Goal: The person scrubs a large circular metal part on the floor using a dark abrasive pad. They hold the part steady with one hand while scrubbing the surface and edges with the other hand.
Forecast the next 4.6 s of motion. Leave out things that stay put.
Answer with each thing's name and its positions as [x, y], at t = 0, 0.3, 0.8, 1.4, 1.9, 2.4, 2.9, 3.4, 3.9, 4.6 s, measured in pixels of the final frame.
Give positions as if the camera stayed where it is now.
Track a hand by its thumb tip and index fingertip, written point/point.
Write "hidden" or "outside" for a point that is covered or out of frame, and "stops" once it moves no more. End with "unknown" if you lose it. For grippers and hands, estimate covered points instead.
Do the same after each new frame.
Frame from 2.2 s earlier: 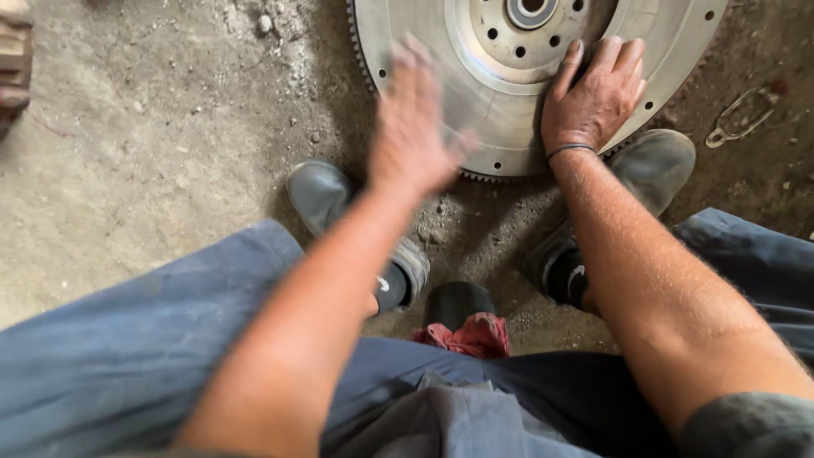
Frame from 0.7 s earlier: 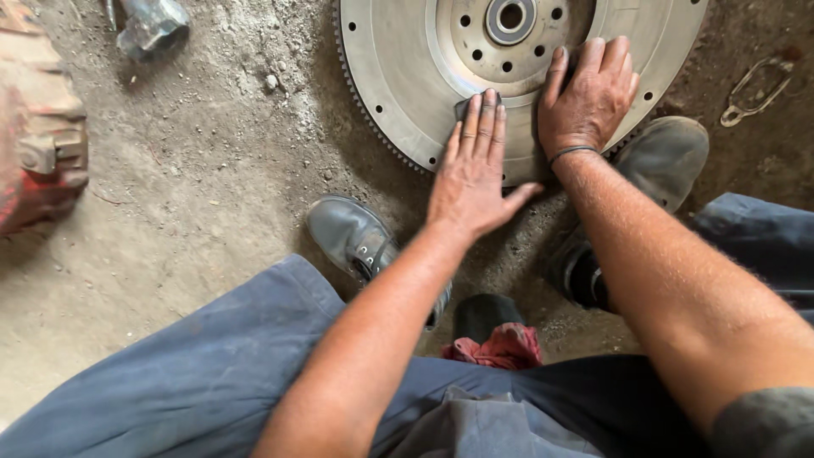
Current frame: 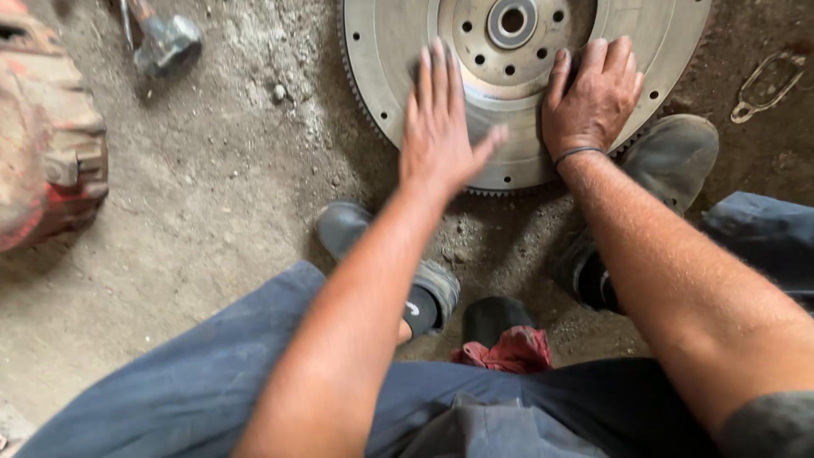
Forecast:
dark abrasive pad: [432, 66] [458, 132] [446, 130] [424, 99] [437, 105] [435, 106] [437, 123] [419, 71] [420, 41] [421, 86]
round toothed metal flywheel: [511, 22] [509, 32] [509, 35] [507, 33] [508, 35] [515, 30] [512, 37] stops
left hand: [508, 134]/[448, 61] [533, 176]/[465, 110] [530, 169]/[455, 107] [512, 140]/[436, 77] [521, 147]/[448, 82] [517, 147]/[446, 83] [522, 159]/[449, 95] [502, 116]/[430, 49] [501, 98]/[434, 27] [501, 132]/[433, 64]

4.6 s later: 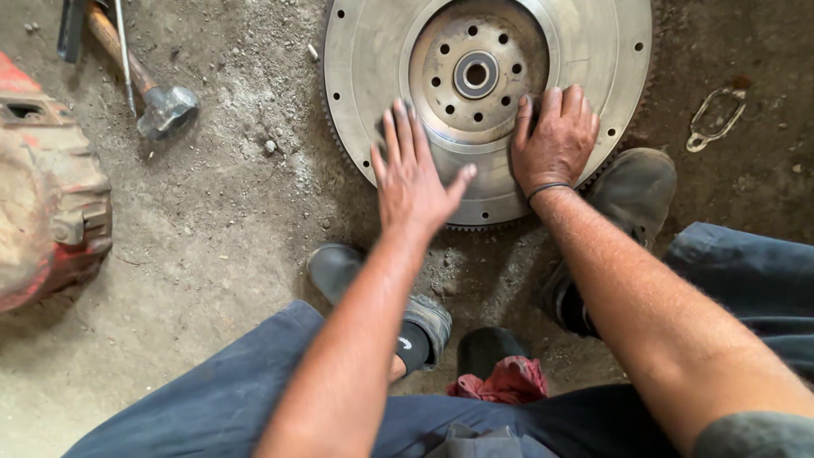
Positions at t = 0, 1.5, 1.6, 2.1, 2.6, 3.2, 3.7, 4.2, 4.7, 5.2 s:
dark abrasive pad: [397, 123] [442, 169] [442, 169] [442, 169] [432, 164] [394, 70] [405, 52] [409, 26] [398, 33] [432, 3]
round toothed metal flywheel: [476, 75] [481, 68] [476, 71] [458, 76] [440, 87] [461, 77] [452, 70] [451, 67] [455, 66] [450, 74]
left hand: [473, 164]/[405, 105] [369, 107]/[390, 141] [362, 102]/[387, 139] [347, 101]/[381, 136] [346, 101]/[378, 137] [361, 99]/[385, 134] stops
right hand: [523, 102]/[544, 106] [532, 94]/[556, 98] [529, 92]/[554, 95] [525, 88]/[549, 92] [423, 195]/[414, 167] [405, 115]/[376, 79] [414, 99]/[388, 64] [419, 71]/[386, 36] [398, 77]/[373, 48] [426, 44]/[408, 23]

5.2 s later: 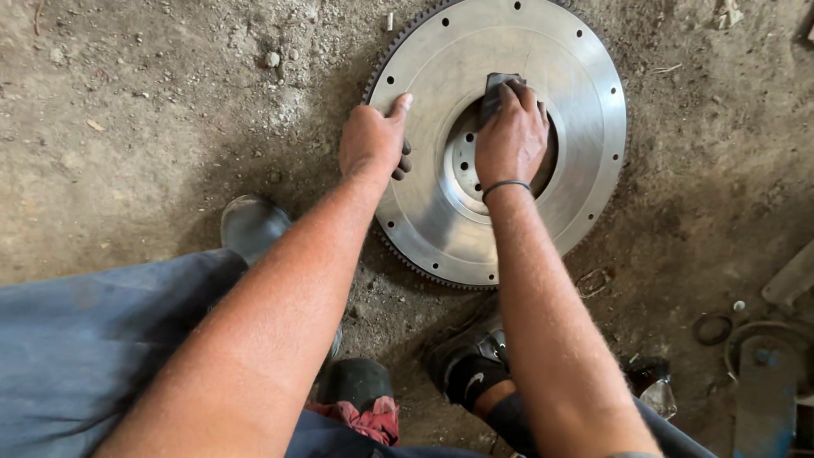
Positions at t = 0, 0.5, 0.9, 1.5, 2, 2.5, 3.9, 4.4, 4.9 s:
dark abrasive pad: [504, 89] [542, 103] [550, 95] [557, 78] [586, 59] [508, 10] [599, 127] [549, 210] [495, 72]
right hand: [495, 115]/[493, 88] [523, 122]/[530, 99] [526, 122]/[536, 94] [528, 104]/[536, 101] [552, 75]/[570, 55] [456, 49]/[506, 9] [551, 132]/[596, 111] [498, 206]/[550, 192] [461, 101]/[492, 66]

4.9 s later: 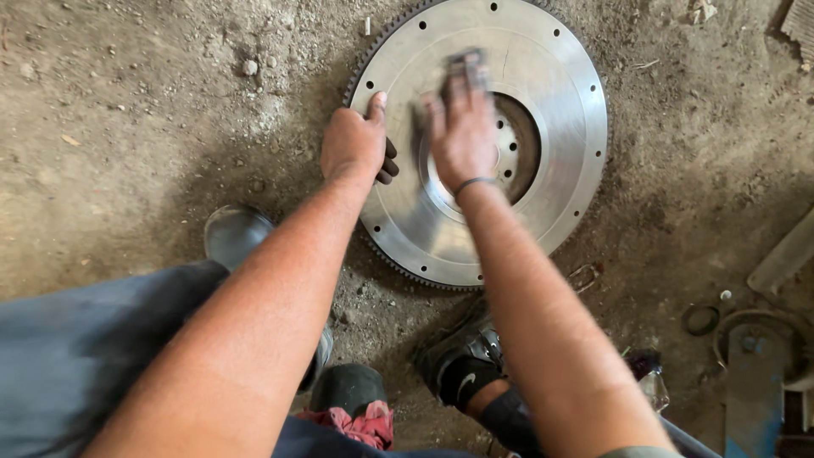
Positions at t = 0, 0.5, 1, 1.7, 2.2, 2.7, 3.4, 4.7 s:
dark abrasive pad: [466, 69] [407, 209] [500, 239] [547, 196] [543, 201] [541, 232] [541, 246] [574, 183]
left hand: [383, 94]/[382, 145] [384, 93]/[372, 135] [390, 103]/[373, 114] [384, 107]/[368, 114] stops
right hand: [432, 101]/[461, 63] [396, 239]/[400, 204] [486, 238]/[496, 234] [550, 193]/[562, 193] [529, 197]/[547, 196] [536, 222]/[549, 227] [541, 239]/[554, 242] [580, 180]/[596, 180]

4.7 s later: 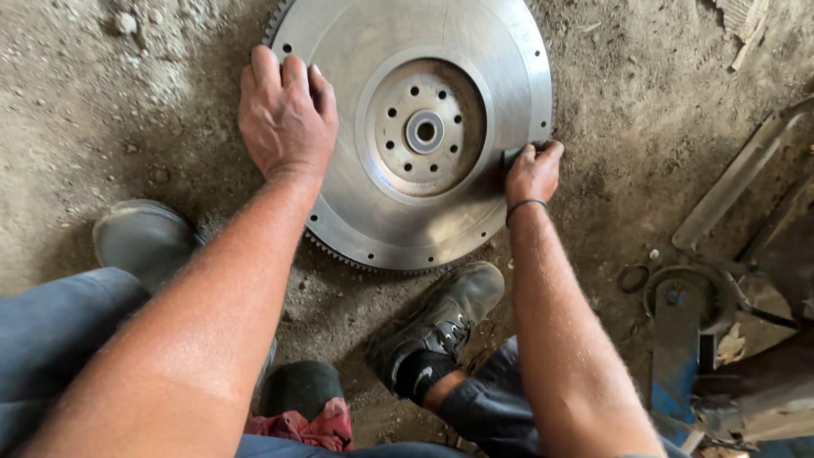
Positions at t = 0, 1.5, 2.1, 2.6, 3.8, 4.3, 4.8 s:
dark abrasive pad: [521, 155] outside outside outside outside outside outside
round toothed metal flywheel: [425, 131] [417, 114] [412, 110] [413, 120] [423, 114] [419, 112] [416, 112]
left hand: [314, 71]/[296, 81] [312, 74]/[295, 80] [310, 71]/[292, 75] [309, 77]/[293, 73] [323, 72]/[301, 65] [318, 78]/[294, 63] [315, 78]/[291, 56]
right hand: [527, 152]/[543, 151] [360, 26]/outside [347, 17]/outside [320, 23]/outside [292, 32]/outside [306, 27]/outside [293, 31]/outside

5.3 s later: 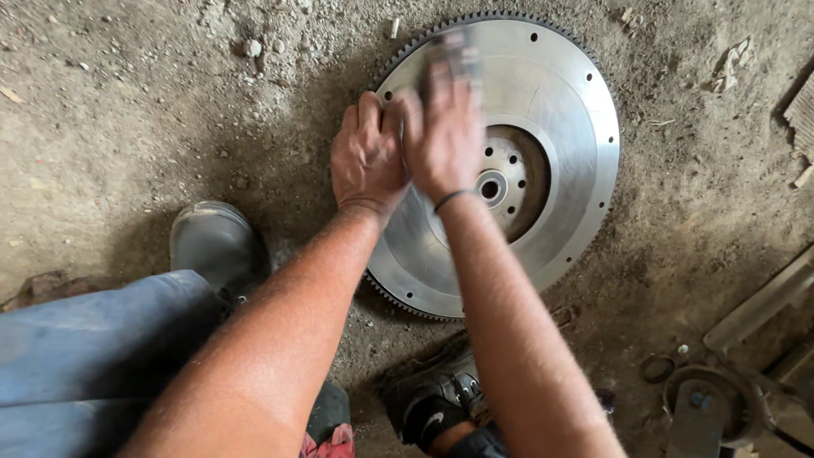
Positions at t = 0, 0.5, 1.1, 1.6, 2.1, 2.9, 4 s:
dark abrasive pad: [455, 53] [502, 66] [477, 90] [543, 106] [460, 106] [498, 108] [448, 64]
right hand: [417, 87]/[456, 42] [460, 93]/[492, 57] [448, 126]/[471, 91] [513, 115]/[533, 94] [449, 133]/[455, 107] [487, 119]/[493, 109] [452, 74]/[458, 66]

